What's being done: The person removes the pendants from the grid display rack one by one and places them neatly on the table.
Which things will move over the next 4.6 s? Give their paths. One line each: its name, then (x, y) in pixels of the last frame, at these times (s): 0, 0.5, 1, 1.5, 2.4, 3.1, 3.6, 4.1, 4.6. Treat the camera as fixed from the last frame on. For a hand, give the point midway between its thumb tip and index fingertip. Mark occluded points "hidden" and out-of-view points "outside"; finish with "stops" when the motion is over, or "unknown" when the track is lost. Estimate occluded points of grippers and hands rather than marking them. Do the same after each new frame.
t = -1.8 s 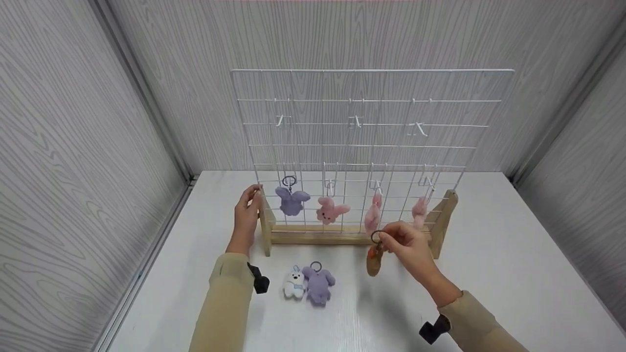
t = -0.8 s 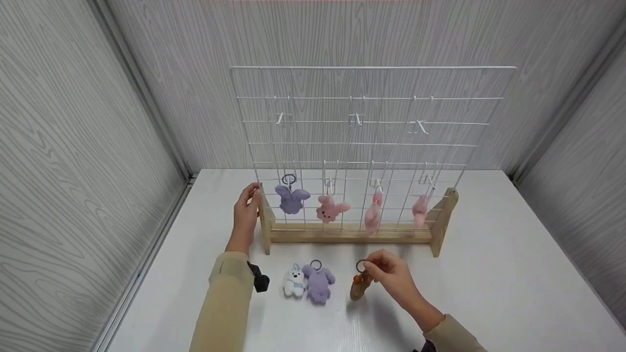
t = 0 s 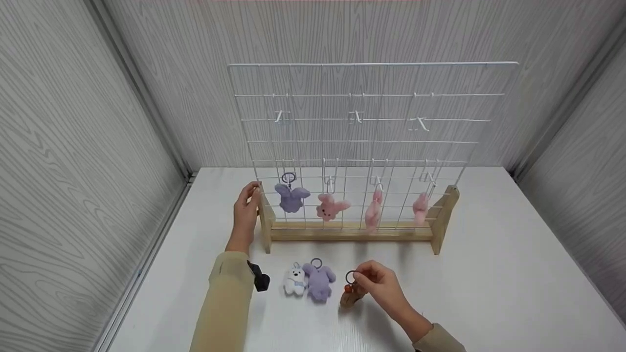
brown plush capybara keychain: (349, 295) (350, 292) (347, 288) (346, 283) stops
right hand: (350, 270) (350, 266) (346, 259) (347, 255) (344, 252) (345, 252) (343, 247) (333, 242) (326, 235)

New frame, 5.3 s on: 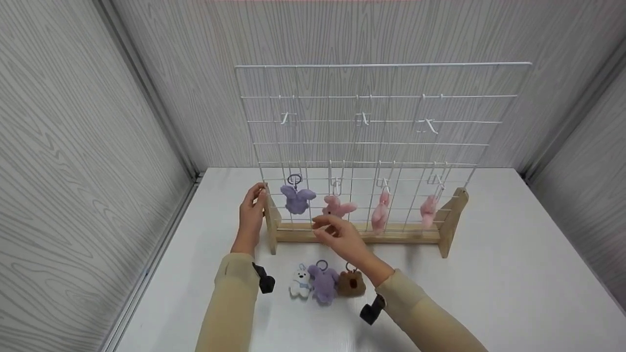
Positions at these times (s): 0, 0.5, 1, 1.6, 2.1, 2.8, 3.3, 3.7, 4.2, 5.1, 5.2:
purple plush bunny keychain: (297, 200) (297, 200) (297, 200) (297, 200) (293, 200) (291, 212) (296, 220) (298, 232) (306, 247) (324, 271) (326, 272)
right hand: (310, 222) (305, 202) (302, 182) (296, 175) (291, 176) (291, 183) (294, 190) (297, 201) (305, 217) (324, 243) (328, 245)

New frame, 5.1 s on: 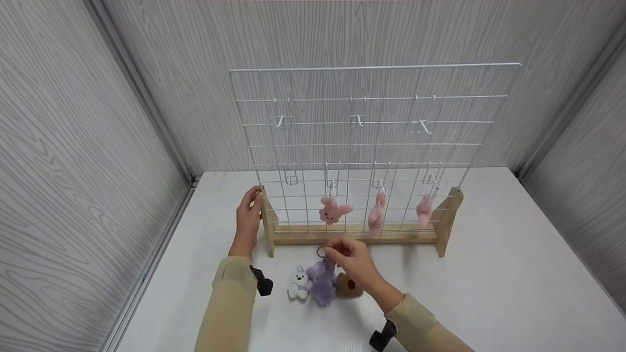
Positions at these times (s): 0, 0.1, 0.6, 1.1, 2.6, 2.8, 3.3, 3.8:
purple plush bunny keychain: (322, 272) (324, 273) (342, 282) (365, 287) (378, 288) stops
right hand: (322, 244) (326, 246) (344, 255) (367, 263) (383, 266) (382, 264) (379, 256) (374, 254)

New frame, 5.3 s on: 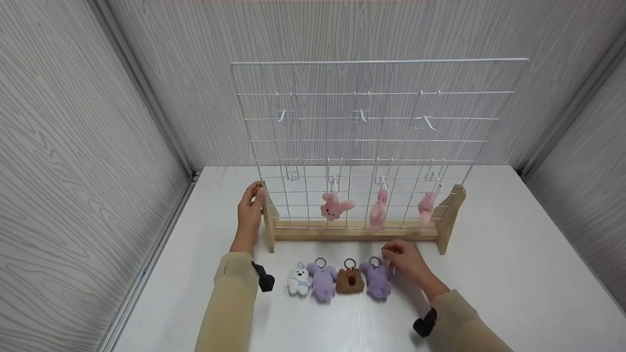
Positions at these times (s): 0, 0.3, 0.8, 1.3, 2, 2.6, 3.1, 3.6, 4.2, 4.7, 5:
pink plush bunny keychain: (334, 206) (334, 206) (334, 206) (334, 206) (334, 206) (334, 206) (334, 206) (334, 208) (337, 214) (337, 219) (338, 229)
right hand: (378, 246) (376, 245) (368, 242) (363, 239) (354, 219) (342, 192) (337, 183) (333, 177) (333, 183) (335, 189) (337, 199)

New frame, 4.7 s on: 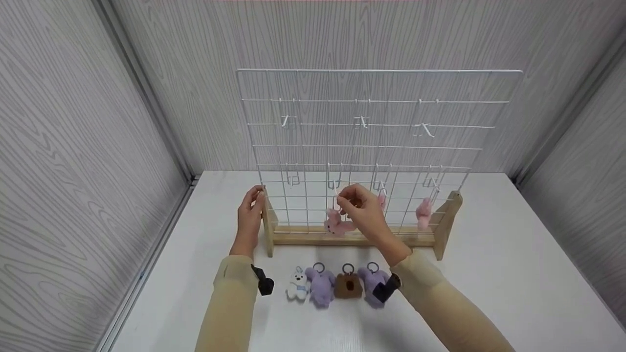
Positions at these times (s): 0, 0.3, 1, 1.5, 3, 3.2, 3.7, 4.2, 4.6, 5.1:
pink plush bunny keychain: (336, 224) (337, 234) (347, 254) (362, 264) (402, 288) (407, 295) (413, 305) (412, 299) (410, 292) (404, 289)
right hand: (334, 194) (336, 203) (347, 226) (362, 239) (409, 264) (411, 271) (416, 279) (416, 269) (413, 259) (403, 255)

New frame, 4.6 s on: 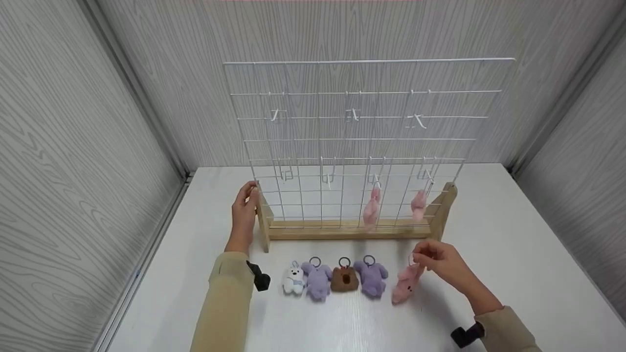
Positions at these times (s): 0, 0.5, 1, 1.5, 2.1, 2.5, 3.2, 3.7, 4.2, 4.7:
pink plush bunny keychain: (406, 284) (401, 281) (397, 279) stops
right hand: (409, 250) (399, 247) (394, 243) (393, 241) (391, 238) (388, 239) (381, 228) (380, 217) (383, 194) (374, 181)

